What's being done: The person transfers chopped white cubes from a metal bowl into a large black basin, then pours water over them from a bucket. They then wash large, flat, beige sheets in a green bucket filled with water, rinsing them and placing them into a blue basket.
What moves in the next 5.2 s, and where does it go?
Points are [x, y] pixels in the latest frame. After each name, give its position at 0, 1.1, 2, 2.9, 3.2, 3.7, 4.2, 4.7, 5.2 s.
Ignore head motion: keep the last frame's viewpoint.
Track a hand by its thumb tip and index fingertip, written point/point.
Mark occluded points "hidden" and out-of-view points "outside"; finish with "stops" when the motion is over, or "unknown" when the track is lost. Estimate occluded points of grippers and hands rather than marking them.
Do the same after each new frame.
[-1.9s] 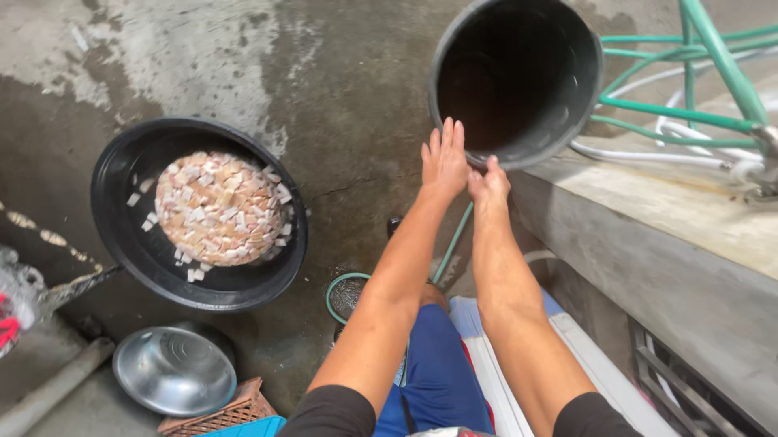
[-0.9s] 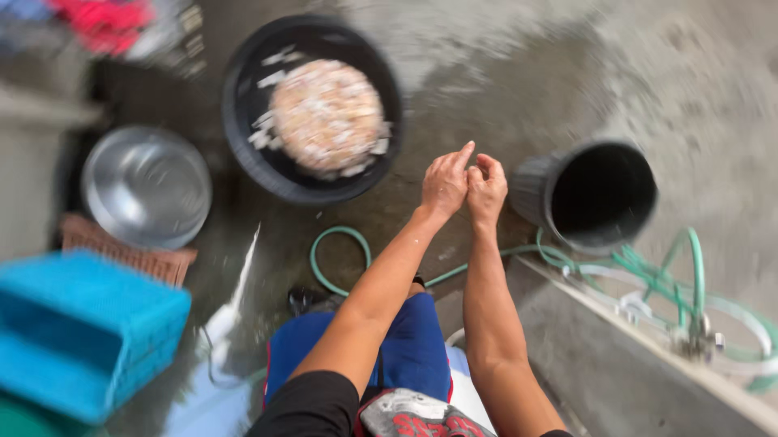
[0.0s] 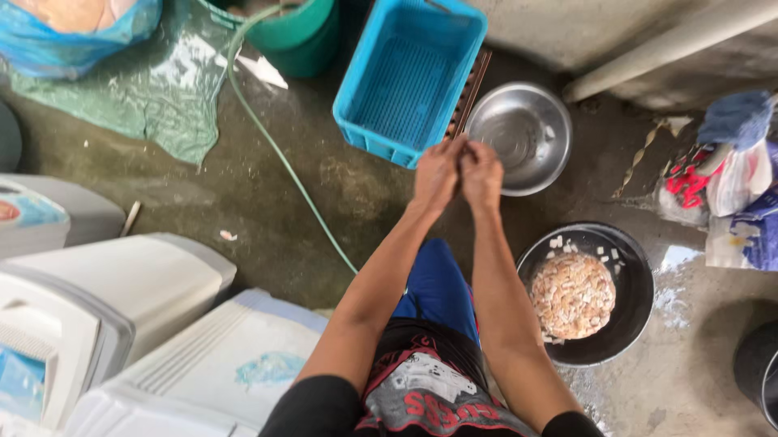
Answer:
beige pork skin sheet with red numbers: hidden outside outside outside outside outside outside outside [283, 5]
left hand: [453, 156]/[462, 130] [238, 21]/[239, 2] [256, 5]/outside outside/[283, 3] outside/[295, 13] [269, 1]/[272, 19] outside/[274, 6] outside [278, 18]/[279, 27]
right hand: [467, 150]/[469, 140] outside [279, 10]/[311, 16] outside outside [318, 5]/[329, 0] outside outside/[307, 11] [311, 31]/[318, 37]

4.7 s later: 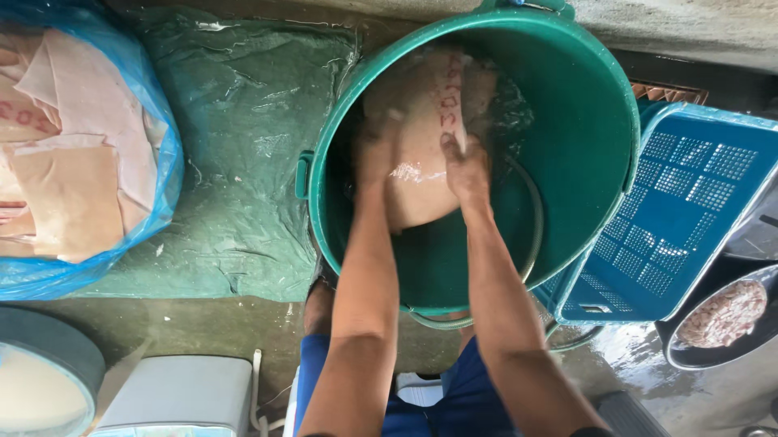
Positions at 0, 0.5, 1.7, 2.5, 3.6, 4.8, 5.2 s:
beige pork skin sheet with red numbers: [419, 140] [417, 135] [431, 145] [450, 149] [418, 126] [426, 127] [416, 145]
left hand: [404, 125]/[367, 114] [402, 145]/[395, 145] [397, 126]/[400, 133] [418, 140]/[396, 127] [421, 146]/[409, 130] [417, 169]/[401, 145] [381, 165]/[363, 150]
right hand: [444, 139]/[459, 136] [437, 126]/[441, 124] [451, 137]/[438, 142] [489, 151]/[484, 147] [417, 183]/[434, 181] [439, 168]/[452, 164] [440, 172]/[453, 167]

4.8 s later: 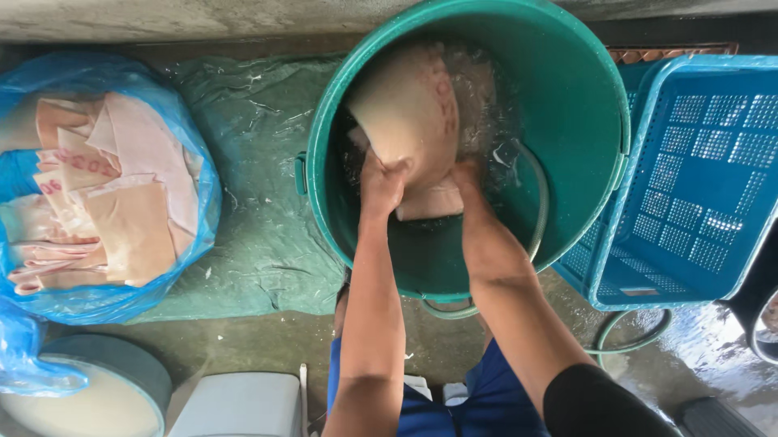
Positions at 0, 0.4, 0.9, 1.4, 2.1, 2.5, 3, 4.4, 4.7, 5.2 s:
beige pork skin sheet with red numbers: [407, 115] [406, 137] [396, 132] [396, 140] [375, 133] [375, 133] [375, 133] [375, 133] [417, 125] [398, 112]
folded beige pork skin sheet: [474, 103] [474, 103] [467, 97] [448, 83] [439, 118] [449, 126] [468, 136] [411, 152] [444, 182] [434, 173]
left hand: [411, 160]/[394, 139] [386, 164]/[367, 153] [395, 163]/[379, 155] [396, 159]/[372, 164] [429, 178]/[417, 165] [453, 172]/[448, 185] [441, 169]/[442, 143] [403, 161]/[386, 166] [429, 163]/[419, 152] [410, 148]/[391, 154]
right hand: [445, 162]/[459, 157] [446, 166]/[460, 159] [430, 77]/[434, 72] [484, 100]/[486, 85] [426, 165]/[454, 121] [460, 156]/[475, 138] [486, 189]/[490, 163] [419, 145]/[438, 128] [457, 130]/[457, 122] [435, 112]/[441, 100]

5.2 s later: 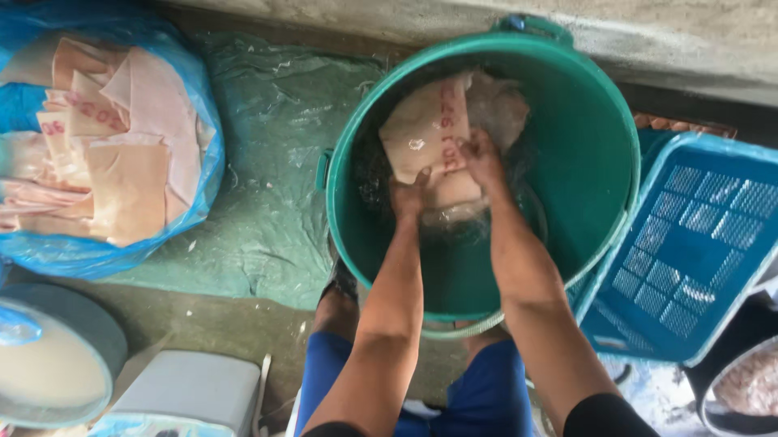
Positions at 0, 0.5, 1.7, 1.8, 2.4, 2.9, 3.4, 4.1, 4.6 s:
beige pork skin sheet with red numbers: [430, 136] [441, 150] [616, 400] [620, 396] outside outside outside outside [634, 211]
folded beige pork skin sheet: [450, 200] [445, 215] hidden hidden hidden hidden hidden hidden [622, 159]
left hand: [428, 170]/[408, 170] [430, 180]/[409, 193] [508, 365]/[490, 293] [512, 360]/[492, 293] [572, 426]/[555, 352] outside outside [745, 325]/[737, 291] [602, 249]/[602, 217]
right hand: [459, 141]/[467, 130] [462, 175]/[449, 171] [585, 344]/[584, 290] [591, 343]/[590, 291] [660, 414]/[653, 349] outside outside outside [633, 255]/[652, 243]

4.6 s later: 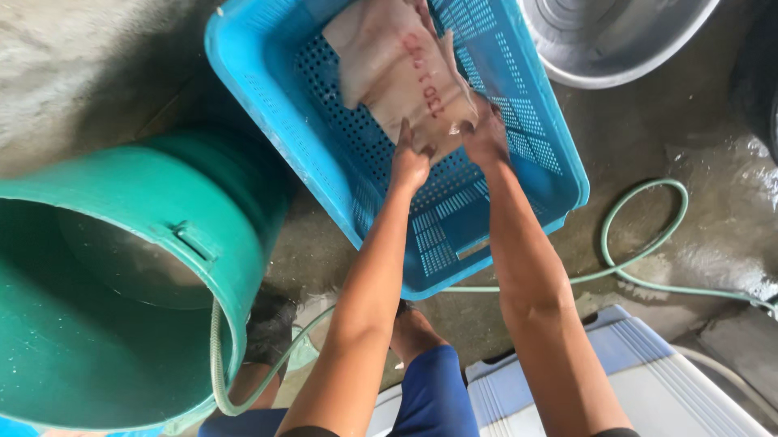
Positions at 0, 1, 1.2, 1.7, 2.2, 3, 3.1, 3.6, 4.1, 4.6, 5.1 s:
beige pork skin sheet with red numbers: [413, 87] [393, 106] stops
folded beige pork skin sheet: [371, 42] [340, 42] stops
plain beige pork skin sheet: [152, 257] [152, 257] [152, 257] [184, 196] [150, 261] [183, 204] [189, 197] [175, 199] [133, 187] [100, 206] [184, 241]
left hand: [433, 146]/[403, 117] [223, 204]/[177, 158] [98, 270]/[55, 256] [160, 270]/[144, 259] [107, 265]/[147, 252] [217, 242]/[227, 228] [238, 241]/[235, 228] [220, 244]/[209, 235] [170, 259]/[164, 236] [138, 280]/[145, 265] [177, 238]/[173, 242]
right hand: [465, 125]/[475, 93] [238, 189]/[232, 155] [138, 244]/[136, 207] [215, 212]/[241, 190] [149, 280]/[130, 249] [169, 262]/[176, 197] [180, 260]/[175, 201] [181, 213]/[190, 202] [148, 226]/[153, 192] [113, 257]/[118, 205] [130, 330]/[124, 293]

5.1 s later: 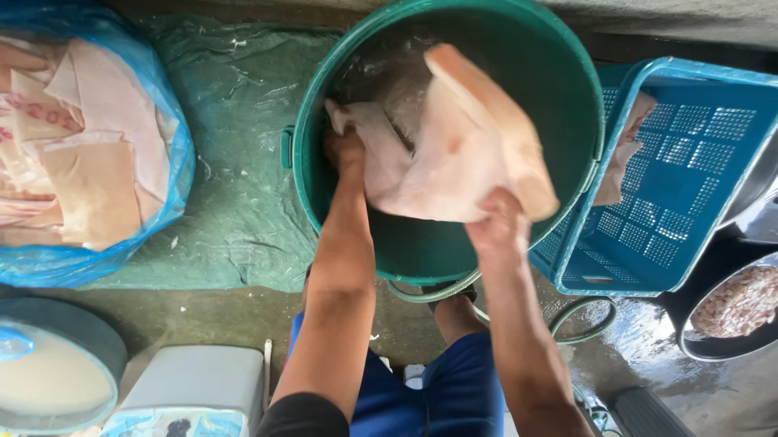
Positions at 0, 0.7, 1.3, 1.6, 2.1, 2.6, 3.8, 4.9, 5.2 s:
plain beige pork skin sheet: [462, 146] [405, 125] [407, 113] [398, 109] [418, 118] [387, 112] [408, 96] hidden hidden
pale beige pork skin sheet: hidden hidden hidden hidden hidden [475, 103] [370, 148] [414, 129] [408, 129]
left hand: [373, 122]/[355, 120] [359, 119]/[347, 121] [405, 130]/[389, 129] [391, 122]/[378, 123] [411, 134]/[389, 129] [379, 135]/[363, 135] [371, 136]/[376, 141] [409, 143]/[396, 140] [406, 139]/[397, 132]
right hand: [488, 196]/[481, 163] [428, 115]/[426, 97] [436, 123]/[427, 127] [432, 107]/[415, 112] [433, 121]/[416, 122] [495, 102]/[484, 89] [366, 149]/[373, 132] [442, 135]/[428, 140] [442, 130]/[425, 132]

